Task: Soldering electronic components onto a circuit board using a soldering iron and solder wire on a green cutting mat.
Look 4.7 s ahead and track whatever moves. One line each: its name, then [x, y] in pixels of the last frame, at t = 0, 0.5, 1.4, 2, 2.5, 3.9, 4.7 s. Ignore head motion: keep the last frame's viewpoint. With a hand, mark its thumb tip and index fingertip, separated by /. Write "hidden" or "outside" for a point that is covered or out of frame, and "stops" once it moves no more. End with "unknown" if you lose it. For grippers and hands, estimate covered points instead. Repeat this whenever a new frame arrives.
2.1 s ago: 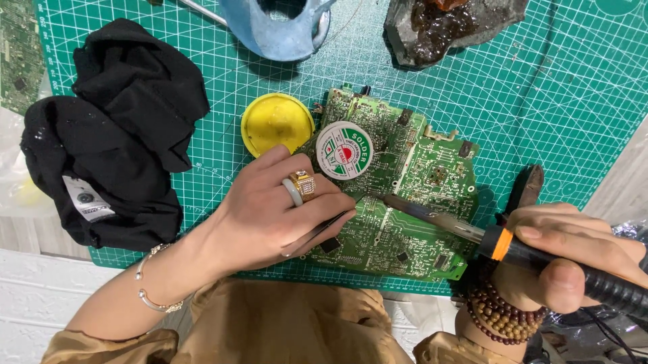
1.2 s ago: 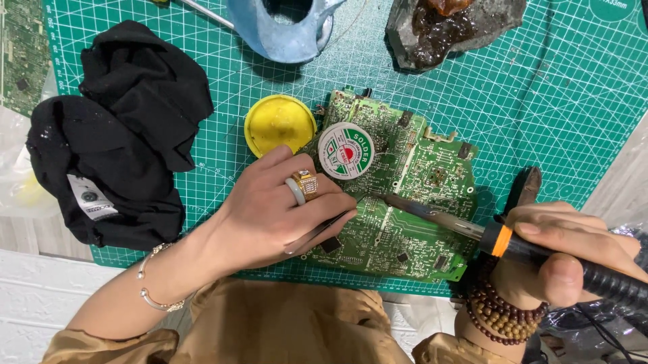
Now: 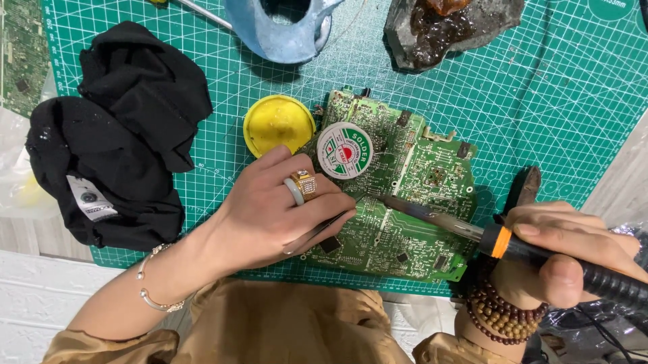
black and orange soldering iron: [500, 242] [500, 240] [499, 241] [501, 242] [499, 241] outside [593, 96]
dark metal tweezers: [325, 224] [326, 225] [325, 224] [322, 225] [321, 223] [296, 266] [303, 254]
left hand: [346, 202]/[345, 200] [347, 201]/[345, 201] [346, 203]/[345, 201] [344, 205]/[344, 202] [346, 202]/[346, 199] [332, 261]/[339, 263] [328, 259]/[334, 250]
right hand: [553, 251]/[536, 236] [555, 254]/[533, 233] [549, 251]/[529, 234] [549, 249]/[529, 233] [545, 251]/[524, 229] outside/[628, 130] [622, 107]/[553, 109]

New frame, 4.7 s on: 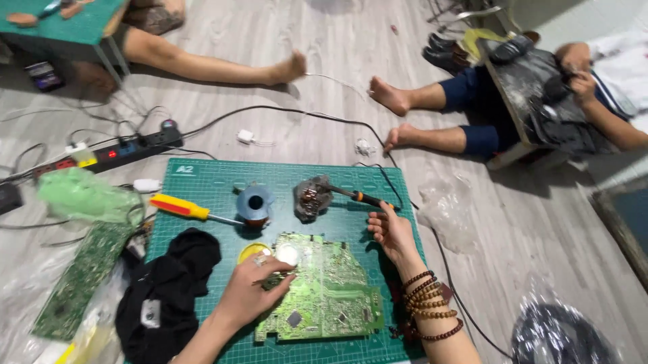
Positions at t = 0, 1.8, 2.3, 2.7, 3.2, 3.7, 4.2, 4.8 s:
black and orange soldering iron: [359, 196] [344, 175] [344, 175] [344, 175] [344, 175] [355, 173] [356, 236] [357, 256]
dark metal tweezers: [277, 276] [236, 240] [232, 253] [245, 265] [254, 265] [245, 279] [249, 279] [254, 277]
left hand: [290, 278]/[290, 269] [255, 241]/[255, 234] [252, 253]/[256, 246] [260, 262]/[264, 257] [265, 265]/[265, 255] [261, 276]/[263, 264] [264, 273]/[264, 263] [268, 271]/[267, 262]

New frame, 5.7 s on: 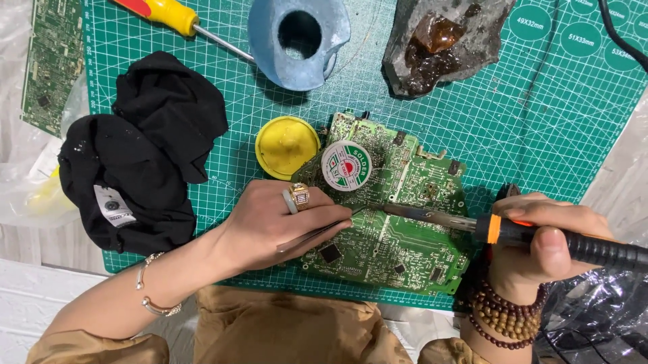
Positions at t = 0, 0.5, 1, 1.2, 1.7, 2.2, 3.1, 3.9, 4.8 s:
black and orange soldering iron: [493, 229] [493, 229] [490, 228] [529, 227] [544, 145] [577, 162] [498, 217] stops
left hand: [343, 216]/[345, 213] [341, 215]/[345, 213] [338, 216]/[344, 212] [338, 223]/[344, 214] [338, 229]/[345, 222] [338, 226]/[343, 216] [338, 223]/[344, 217] stops
right hand: [548, 225]/[530, 221] [548, 228]/[528, 220] [544, 225]/[526, 219] [591, 228]/[557, 215] [581, 163]/[573, 138] [624, 174]/[597, 156] [556, 210]/[524, 201] [553, 208]/[523, 200] [559, 208]/[529, 202]

